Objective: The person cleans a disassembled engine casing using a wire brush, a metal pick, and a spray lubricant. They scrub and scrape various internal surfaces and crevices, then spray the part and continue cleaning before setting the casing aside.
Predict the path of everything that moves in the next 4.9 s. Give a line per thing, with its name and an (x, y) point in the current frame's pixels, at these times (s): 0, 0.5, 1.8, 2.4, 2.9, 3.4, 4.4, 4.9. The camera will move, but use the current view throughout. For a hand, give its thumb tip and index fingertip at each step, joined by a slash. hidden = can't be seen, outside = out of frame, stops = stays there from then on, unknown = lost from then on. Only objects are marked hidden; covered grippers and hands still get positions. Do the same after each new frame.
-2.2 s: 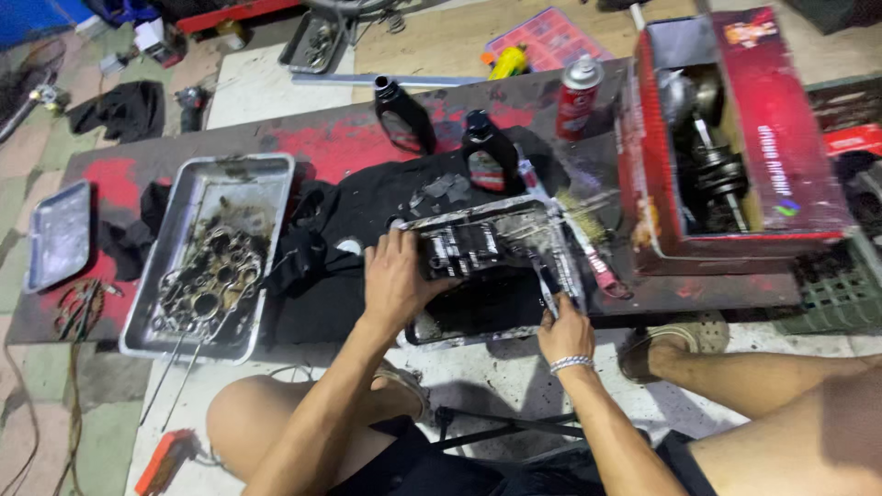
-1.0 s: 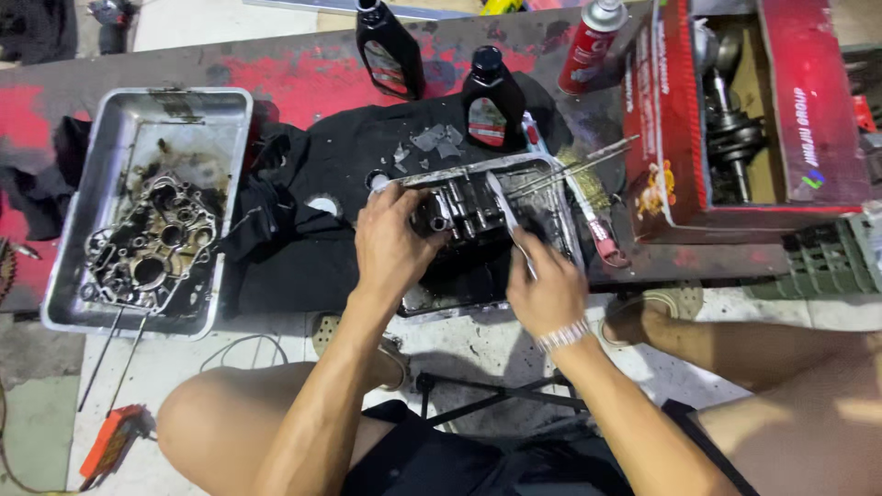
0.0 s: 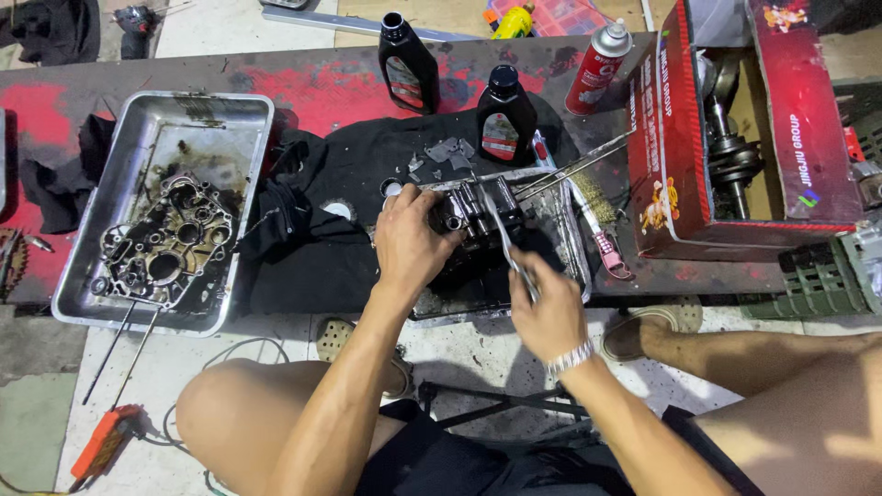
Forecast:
engine casing half with long studs: (475, 220) (474, 216) (464, 217) (464, 222) (456, 224) stops
white-grey toothbrush: (506, 241) (482, 237) (483, 219) (489, 217) (493, 241) (478, 222) (465, 255) (451, 252)
left hand: (457, 236)/(441, 195) (457, 236)/(439, 195) (459, 234)/(438, 196) (451, 255)/(425, 202) (449, 263)/(420, 208) (449, 260)/(414, 209) stops
right hand: (514, 275)/(511, 251) (494, 267)/(489, 244) (495, 248)/(489, 228) (501, 246)/(497, 223) (516, 285)/(506, 258) (507, 269)/(493, 240) (480, 283)/(473, 256) (466, 280)/(459, 259)

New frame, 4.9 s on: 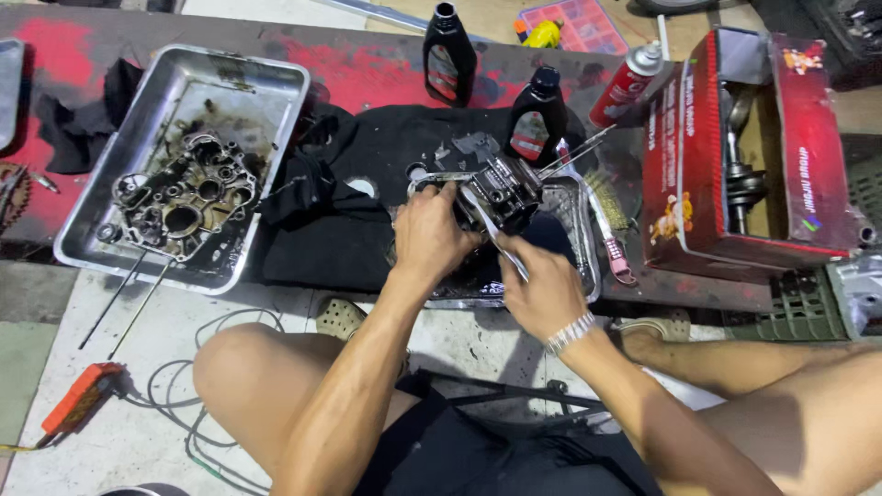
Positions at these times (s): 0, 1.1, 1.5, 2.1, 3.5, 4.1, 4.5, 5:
engine casing half with long studs: (489, 204) (476, 221) (477, 231) (468, 241) (482, 233) (457, 263) (458, 265) (478, 243)
white-grey toothbrush: (493, 231) (526, 254) (517, 264) (451, 280) (447, 280) (428, 271) (423, 261) (466, 262)
left hand: (480, 237)/(452, 182) (469, 222)/(438, 217) (459, 212)/(445, 207) (462, 227)/(450, 222) (473, 221)/(460, 218) stops
right hand: (504, 260)/(500, 239) (533, 282)/(532, 257) (523, 295)/(524, 271) (468, 309)/(459, 289) (468, 298)/(455, 284) (482, 269)/(452, 264) (477, 257)/(451, 253) (506, 292)/(478, 261)

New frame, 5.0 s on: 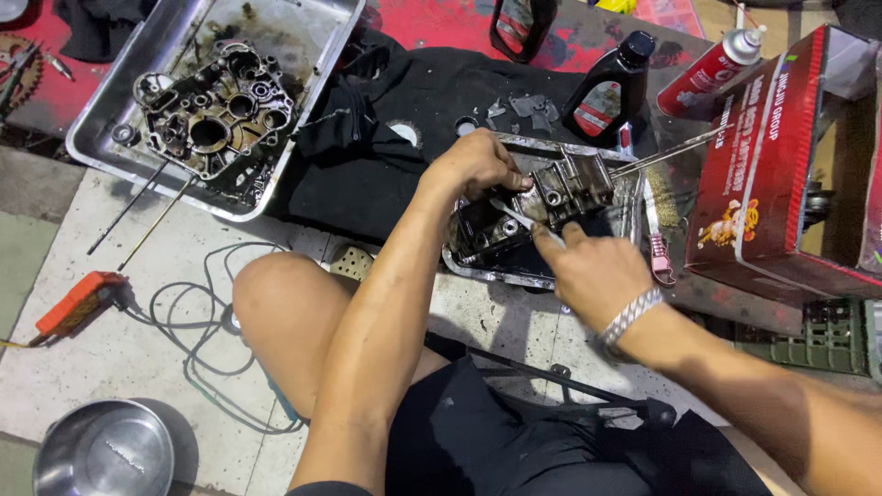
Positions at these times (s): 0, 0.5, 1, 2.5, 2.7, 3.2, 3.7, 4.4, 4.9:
engine casing half with long studs: (531, 207) (531, 207) (532, 209) (571, 198) (581, 198) (541, 206) (559, 210) (538, 230) (534, 232)
white-grey toothbrush: (526, 223) (536, 232) (559, 226) (619, 267) (618, 263) (622, 262) (651, 241) (674, 246) (629, 261)
left hand: (529, 186)/(513, 181) (528, 189)/(519, 180) (526, 192)/(522, 183) (542, 232)/(546, 165) (558, 232)/(577, 151) (564, 189)/(548, 172) (550, 200)/(508, 161) (497, 241)/(479, 254) (497, 254)/(457, 260)
right hand: (566, 260)/(539, 225) (588, 280)/(559, 244) (588, 272)/(576, 244) (631, 283)/(621, 266) (627, 276)/(617, 257) (638, 280)/(626, 262) (665, 267)/(654, 247) (676, 257)/(671, 236) (637, 278)/(632, 260)

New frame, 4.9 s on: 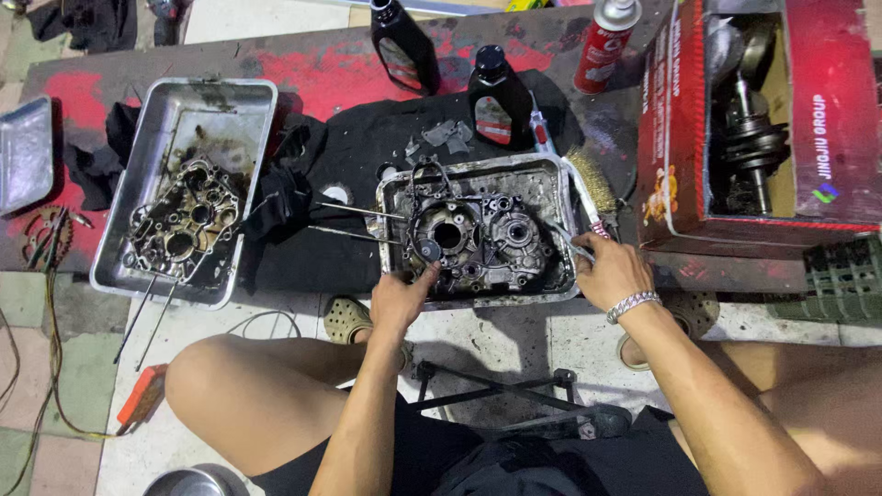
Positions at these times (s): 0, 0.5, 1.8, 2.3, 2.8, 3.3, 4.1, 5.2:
white-grey toothbrush: (572, 244) (554, 241) (449, 256) (451, 235) (447, 246) (446, 246) (443, 248) (455, 250)
left hand: (436, 270)/(411, 282) (471, 287)/(454, 254) (423, 267)/(438, 252) (415, 237)/(447, 225) (410, 247)/(439, 236) (420, 245)/(438, 243) (406, 250)/(428, 245) (412, 254)/(447, 240)
right hand: (581, 261)/(577, 242) (565, 264)/(561, 245) (516, 288)/(518, 237) (501, 297)/(493, 251) stops

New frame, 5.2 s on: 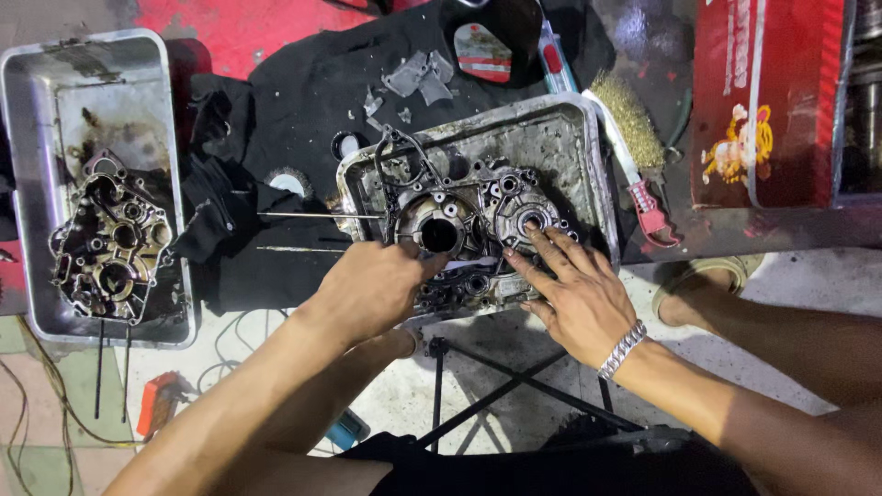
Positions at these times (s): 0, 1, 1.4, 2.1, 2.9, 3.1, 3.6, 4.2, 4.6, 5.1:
engine casing half with long studs: (471, 234) (493, 238) (493, 238) (493, 238) (482, 226) (483, 222) (462, 229) (333, 192) (276, 203) (342, 210)
white-grey toothbrush: (462, 263) (429, 247) (437, 227) (396, 235) (401, 193) (410, 188) (395, 155) (151, 157) (106, 201) (185, 173)
small metal tray with dark oil: (477, 209) (477, 209) (477, 209) (477, 209) (477, 209) (477, 209) (477, 209) (477, 209) (477, 209) (452, 204)
dirty yellow-green toothbrush: hidden hidden hidden hidden hidden hidden (596, 172) (606, 180) (614, 179) (627, 177)
left hand: (404, 280)/(448, 249) (404, 277)/(417, 242) (413, 263)/(416, 231) (370, 278)/(376, 243) (405, 229)/(376, 225) (408, 224)/(387, 218) (389, 214)/(370, 213) (230, 226)/(226, 218) (192, 245)/(186, 246) (253, 239)/(242, 248)
right hand: (528, 305)/(510, 251) (634, 242)/(635, 225) (620, 307)/(617, 295) (580, 466)/(542, 435) (613, 261)/(619, 234) (597, 256)/(603, 227) (575, 249)/(566, 229) (601, 239)/(602, 212) (654, 211)/(659, 200) (540, 274)/(549, 240)

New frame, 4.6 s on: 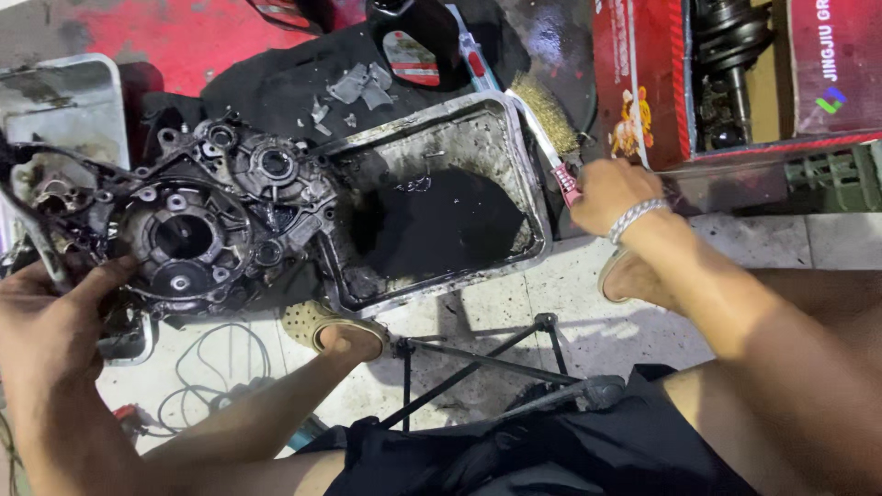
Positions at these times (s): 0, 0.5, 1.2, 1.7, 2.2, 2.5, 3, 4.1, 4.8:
engine casing half with long studs: (214, 220) (283, 224) (394, 239) (405, 241) stops
white-grey toothbrush: (34, 227) (121, 197) (279, 209) (319, 216) (322, 214) (327, 213) (332, 212) stops
small metal tray with dark oil: (430, 203) (390, 213) (373, 208) stops
thin metal pick: (524, 185) (523, 181) (532, 171) (545, 187) (501, 220) (498, 229) (486, 240) (464, 224) (456, 230)
dirty yellow-green toothbrush: (533, 182) (539, 179) (539, 179) (545, 224) (525, 188) stops
left hand: (130, 267)/(123, 268) (195, 258)/(184, 268) (317, 265)/(316, 260) (334, 261)/(326, 267) (335, 261)/(326, 264) (338, 260)/(326, 261) stops
right hand: (577, 210)/(582, 200) (484, 276)/(491, 244) (543, 209)/(549, 199) (541, 214)/(549, 204) (465, 247)/(462, 235) (461, 245)/(458, 234) (458, 247)/(454, 238) (439, 238)/(437, 231) (433, 238)/(432, 235)

